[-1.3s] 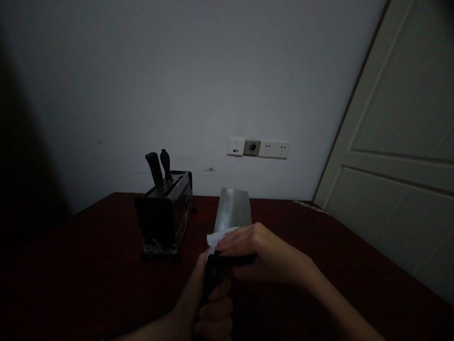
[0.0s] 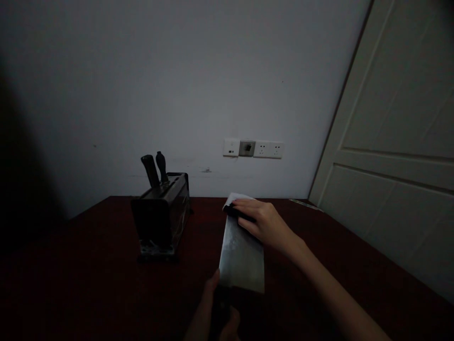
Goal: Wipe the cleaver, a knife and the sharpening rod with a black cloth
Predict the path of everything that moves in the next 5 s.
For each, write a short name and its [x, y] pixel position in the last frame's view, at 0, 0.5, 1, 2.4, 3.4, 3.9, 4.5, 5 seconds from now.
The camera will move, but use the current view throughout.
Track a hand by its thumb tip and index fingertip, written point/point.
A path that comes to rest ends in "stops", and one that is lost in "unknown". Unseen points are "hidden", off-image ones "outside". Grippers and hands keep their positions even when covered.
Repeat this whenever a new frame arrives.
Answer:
steel cleaver with black handle: [240, 258] [237, 252] [215, 221] [224, 214] [226, 220] stops
black cloth with white side: [235, 207] [244, 203] [219, 247] [225, 241] [227, 246] [221, 250] stops
left hand: [221, 273]/[212, 338] [221, 271]/[212, 329] [203, 242]/[200, 290] [212, 252]/[209, 310] [212, 252]/[215, 310] [218, 260]/[219, 316] [213, 260]/[216, 311] [215, 260]/[216, 311]
right hand: [240, 219]/[229, 210] [249, 213]/[238, 207] [228, 264]/[210, 263] [226, 245]/[212, 230] [225, 260]/[216, 259] [221, 264]/[219, 267] [217, 251]/[222, 262] [216, 254]/[219, 258]

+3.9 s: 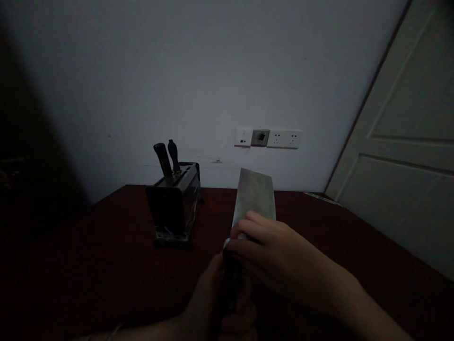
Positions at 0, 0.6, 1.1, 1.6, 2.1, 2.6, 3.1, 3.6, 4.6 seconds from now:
black cloth with white side: [238, 242] [241, 242] [240, 241] [241, 242] [252, 240] [253, 234] [251, 233] [246, 242] [242, 246]
left hand: [234, 251]/[238, 306] [229, 250]/[235, 301] [232, 250]/[234, 300] [231, 253]/[234, 306] [230, 248]/[233, 304] [231, 248]/[230, 300] [234, 252]/[233, 309] [233, 254]/[233, 314] [229, 255]/[236, 312]
right hand: [239, 255]/[236, 258] [235, 243]/[239, 253] [233, 245]/[237, 250] [237, 248]/[236, 251] [250, 250]/[246, 256] [252, 242]/[248, 246] [245, 246]/[236, 246] [243, 255]/[237, 261] [237, 249]/[242, 261]

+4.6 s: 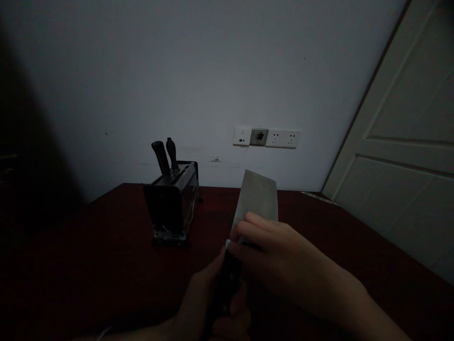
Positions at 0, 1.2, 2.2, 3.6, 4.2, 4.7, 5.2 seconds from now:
steel cleaver with black handle: [248, 210] [246, 206] [246, 205] [238, 205] [237, 210] [241, 213] [237, 212]
black cloth with white side: [241, 243] [235, 241] [236, 242] [269, 203] [285, 196] stops
left hand: [228, 253]/[235, 309] [230, 252]/[230, 316] [229, 250]/[230, 313] [215, 231]/[230, 290] [229, 241]/[246, 264] [241, 245]/[249, 264] [250, 251]/[247, 272]
right hand: [237, 246]/[241, 258] [236, 252]/[225, 252] [234, 250]/[227, 253] [295, 216]/[267, 209] [309, 210]/[281, 201] [307, 210]/[280, 202] [304, 210]/[277, 204]

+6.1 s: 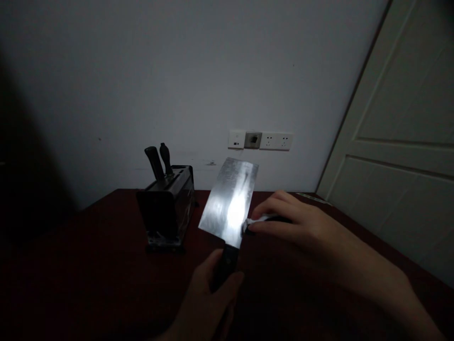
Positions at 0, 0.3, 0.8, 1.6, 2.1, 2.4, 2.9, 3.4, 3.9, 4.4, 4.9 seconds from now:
black cloth with white side: [257, 223] [250, 227] [241, 238] [236, 246] [246, 249] [241, 248] [241, 243] [239, 247] [235, 246] [243, 242] [250, 242]
left hand: [246, 269]/[240, 270] [245, 273]/[238, 270] [238, 274]/[240, 265] [238, 307]/[234, 286] unknown
right hand: [274, 231]/[248, 234] [259, 239]/[241, 241] [243, 251]/[238, 255] [240, 257]/[239, 261] [247, 268]/[251, 273] [242, 266]/[243, 269] [243, 259]/[244, 262] [241, 257]/[242, 263] [235, 255]/[237, 261] [244, 259]/[240, 262] [250, 256]/[246, 259]

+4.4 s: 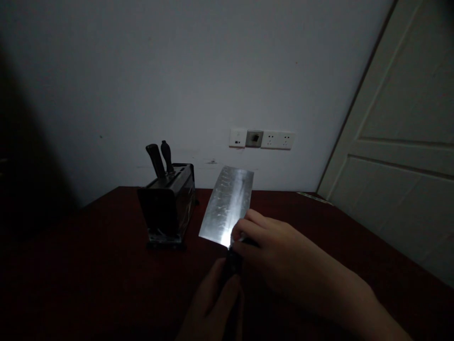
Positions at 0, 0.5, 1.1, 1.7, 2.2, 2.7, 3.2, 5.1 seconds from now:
steel cleaver with black handle: [226, 220] [229, 220] [225, 216] [224, 215] [219, 216] [215, 225] [220, 222] [246, 223]
black cloth with white side: [243, 240] [250, 239] [246, 237] [257, 233] [240, 256] [247, 296] [253, 335] [253, 335]
left hand: [232, 300]/[233, 278] [240, 300]/[236, 277] [232, 301]/[231, 274] [225, 275]/[228, 264] [225, 253]/[232, 273] [229, 254]/[235, 260] [233, 239]/[241, 243] [242, 229]/[253, 241]
right hand: [244, 256]/[240, 259] [250, 253]/[245, 256] [245, 242]/[241, 256] [265, 239]/[255, 250] [247, 258]/[234, 251] [247, 310]/[231, 286] [269, 294]/[268, 258] [256, 270]/[237, 244]

